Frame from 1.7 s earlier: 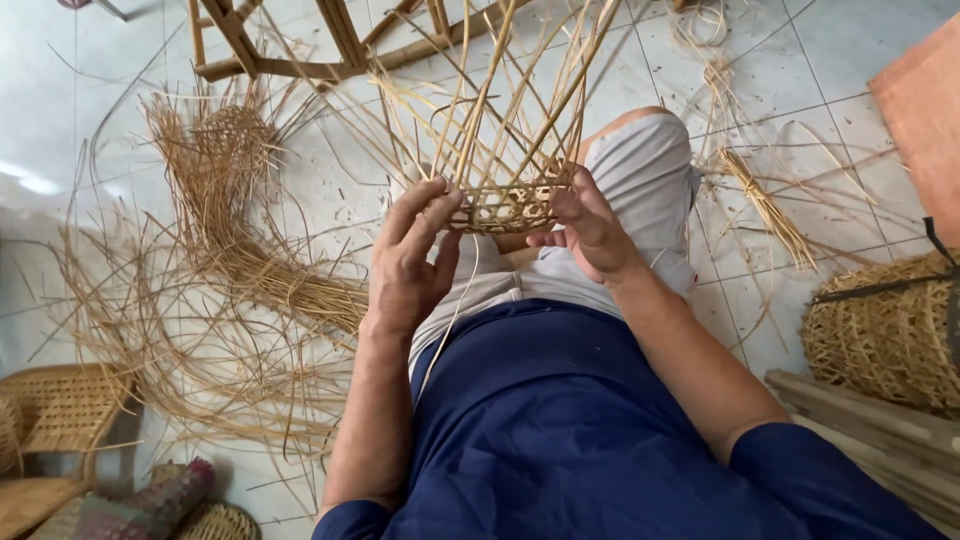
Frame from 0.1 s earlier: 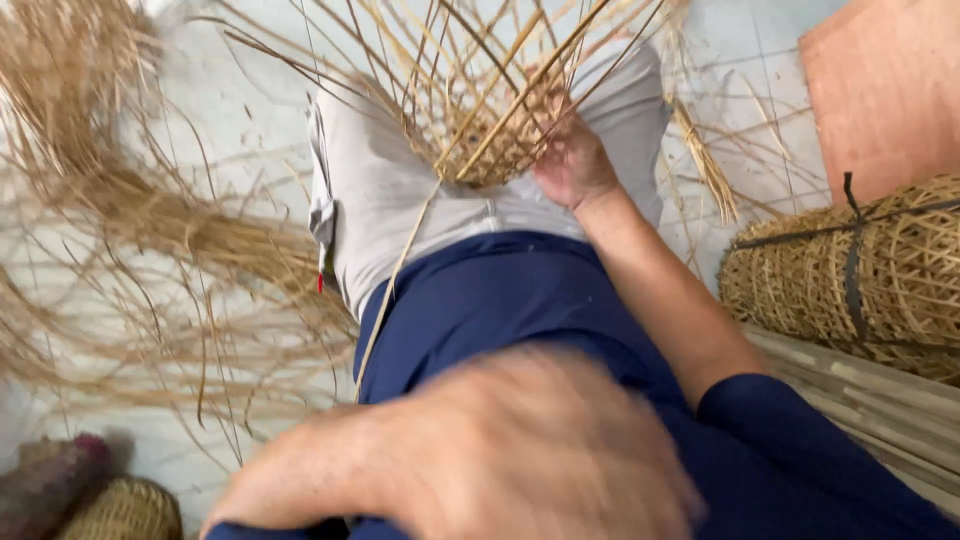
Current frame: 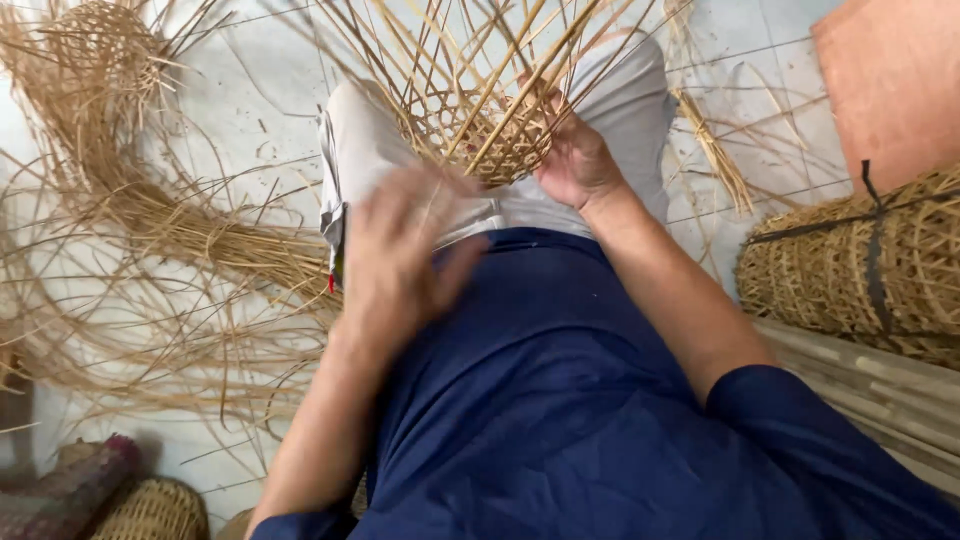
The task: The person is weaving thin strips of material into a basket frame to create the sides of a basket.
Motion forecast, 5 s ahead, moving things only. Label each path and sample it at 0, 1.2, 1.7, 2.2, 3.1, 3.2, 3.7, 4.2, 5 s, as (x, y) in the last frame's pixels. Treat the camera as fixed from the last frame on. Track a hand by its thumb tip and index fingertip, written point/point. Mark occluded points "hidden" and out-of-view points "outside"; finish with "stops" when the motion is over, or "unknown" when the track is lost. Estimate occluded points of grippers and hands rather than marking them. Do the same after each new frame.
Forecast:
small unfinished woven basket with long loose strips: (480, 132) (454, 125) (444, 120) (435, 141) outside (432, 22) (381, 108) (423, 126) (499, 195)
left hand: (492, 247)/(487, 212) (462, 166)/(367, 99) (451, 164)/(355, 101) (423, 182)/(363, 147) (463, 32)/outside (460, 116)/(445, 31) (389, 171)/(408, 205) (441, 206)/(463, 190) (494, 213)/(483, 149)
right hand: (544, 131)/(532, 103) (469, 152)/(512, 137) (479, 152)/(499, 105) (510, 148)/(507, 91) (435, 7)/outside (437, 99)/outside (545, 95)/(537, 38) (464, 187)/(511, 68) (518, 219)/(499, 119)

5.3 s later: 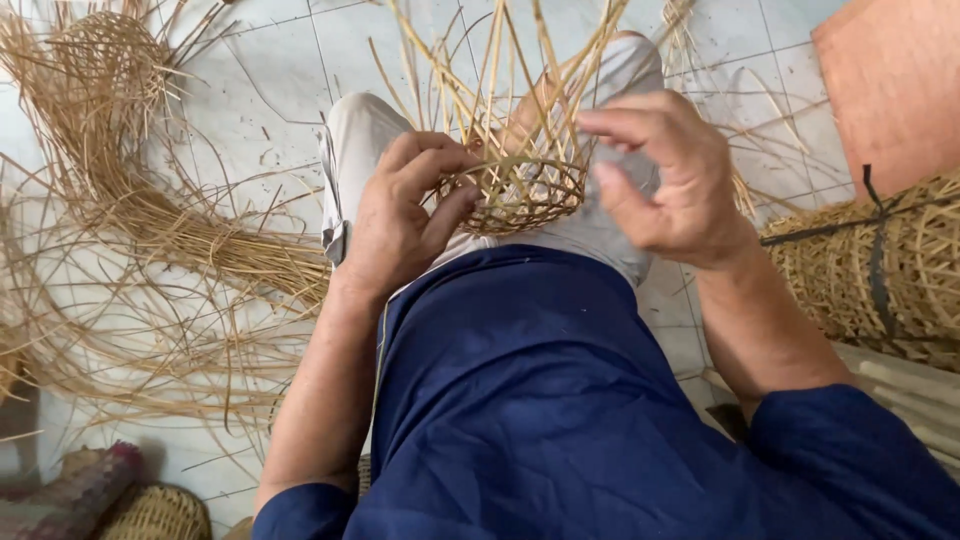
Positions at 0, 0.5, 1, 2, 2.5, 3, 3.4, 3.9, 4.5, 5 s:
small unfinished woven basket with long loose strips: (514, 192) (546, 181) (560, 213) (568, 212) (567, 211) (572, 219) (576, 221) (583, 224) (577, 226) (562, 230)
left hand: (479, 187)/(478, 157) (402, 226)/(414, 195) (454, 257)/(440, 191) (565, 204)/(559, 180) (529, 236)/(524, 217) (561, 187)/(567, 177) (573, 208)/(562, 206) (563, 230)/(570, 217) (571, 204)/(573, 198) (568, 166)/(562, 165)
right hand: (594, 167)/(579, 118) (581, 201)/(582, 133) (597, 212)/(582, 189) (576, 219)/(585, 207) (590, 177)/(596, 207) (579, 183)/(582, 204) (602, 189)/(572, 205) (611, 206)/(573, 202) (586, 208)/(580, 215) (584, 209)/(571, 217)

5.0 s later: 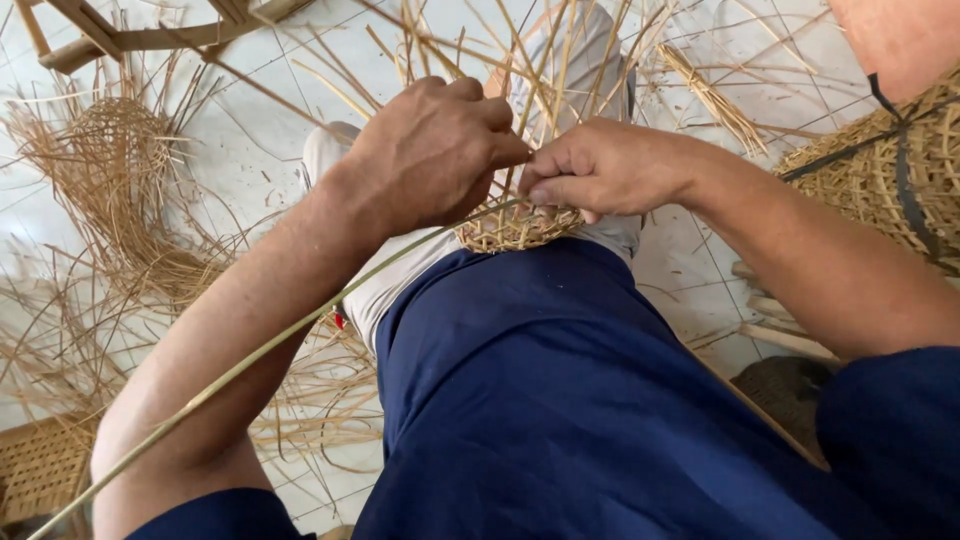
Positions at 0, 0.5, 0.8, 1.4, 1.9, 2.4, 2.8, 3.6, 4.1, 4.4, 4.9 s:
left hand: (505, 159)/(502, 158) (478, 175)/(489, 155) (507, 169)/(492, 169) (483, 178)/(469, 178) (388, 262)/(384, 263) (415, 315)/(423, 225) (493, 192)/(489, 176) (495, 163)/(518, 151) (522, 152)/(502, 137) (505, 156)/(491, 158) (508, 209)/(493, 185)
right hand: (534, 197)/(528, 206) (541, 169)/(507, 192) (521, 207)/(538, 215) (522, 205)/(529, 220) (543, 184)/(551, 205) (539, 195)/(543, 213) (539, 201)/(545, 220) (513, 190)/(531, 204) (515, 178)/(522, 196) (523, 183)/(534, 200) (518, 183)/(539, 201)

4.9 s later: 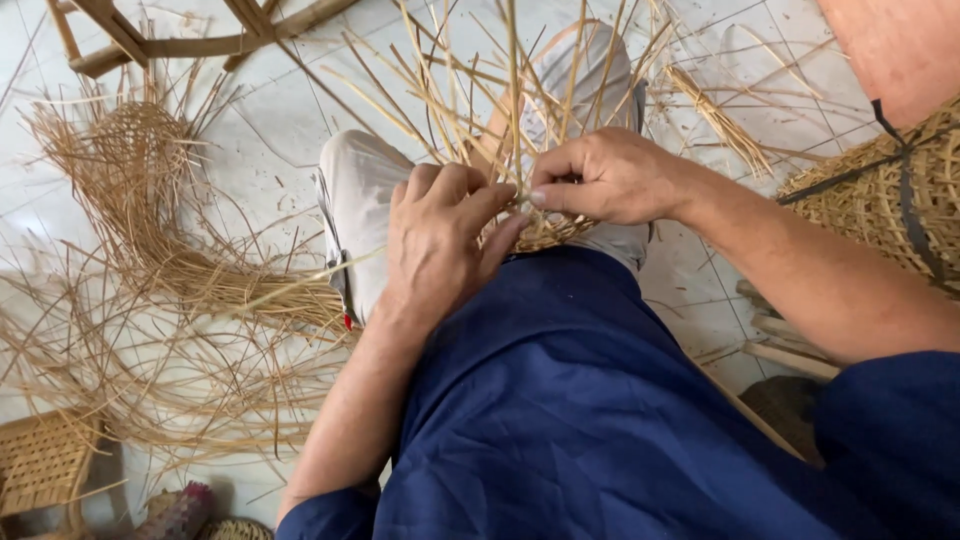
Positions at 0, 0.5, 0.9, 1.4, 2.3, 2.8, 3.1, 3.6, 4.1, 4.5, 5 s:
left hand: (523, 218)/(509, 195) (526, 213)/(525, 191) (512, 212)/(491, 183) (521, 213)/(513, 182) (505, 234)/(505, 192) (505, 204)/(509, 186) (512, 217)/(510, 197) (498, 219)/(479, 192) (509, 252)/(505, 214) (518, 246)/(515, 215) (515, 244)/(517, 218)
right hand: (532, 194)/(552, 213) (540, 190)/(559, 207) (568, 184)/(552, 185) (560, 208)/(529, 184) (542, 206)/(533, 197) (546, 205)/(544, 203) (543, 210)/(538, 217) (524, 200)/(536, 224) (525, 207)/(547, 217) (541, 218)/(549, 212) (539, 217)/(553, 218)

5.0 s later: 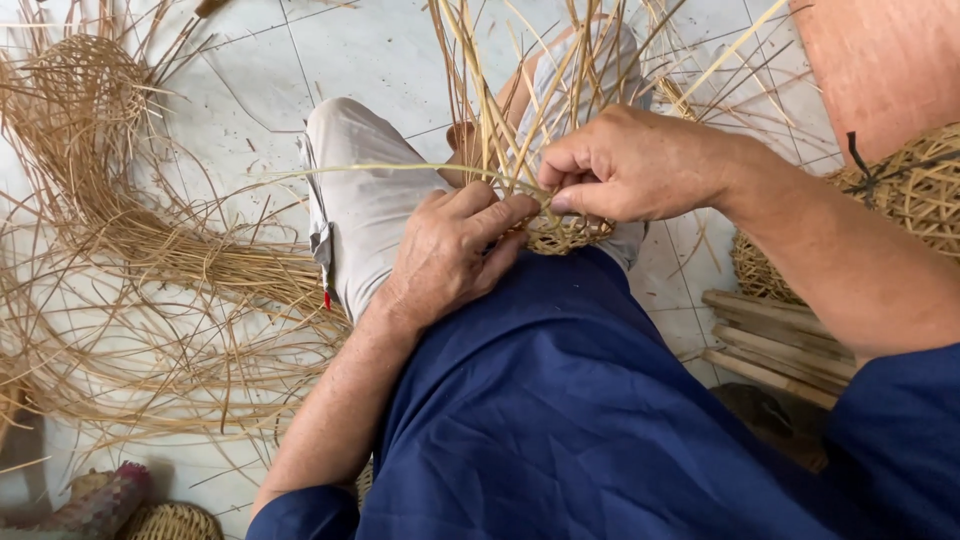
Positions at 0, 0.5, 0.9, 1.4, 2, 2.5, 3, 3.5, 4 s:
left hand: (526, 230)/(533, 202) (502, 216)/(512, 190) (498, 167)/(509, 154) (513, 178)/(489, 164) (396, 373)/(407, 370) (522, 248)/(496, 168) (530, 217)/(499, 191) (523, 206)/(518, 194) (520, 194)/(526, 189)
right hand: (554, 204)/(569, 206) (536, 188)/(542, 208) (534, 196)/(546, 208) (529, 212)/(565, 215) (537, 206)/(548, 213) (541, 215)/(552, 224) (551, 211)/(570, 210) (554, 221)/(574, 222) (552, 213)/(573, 210)

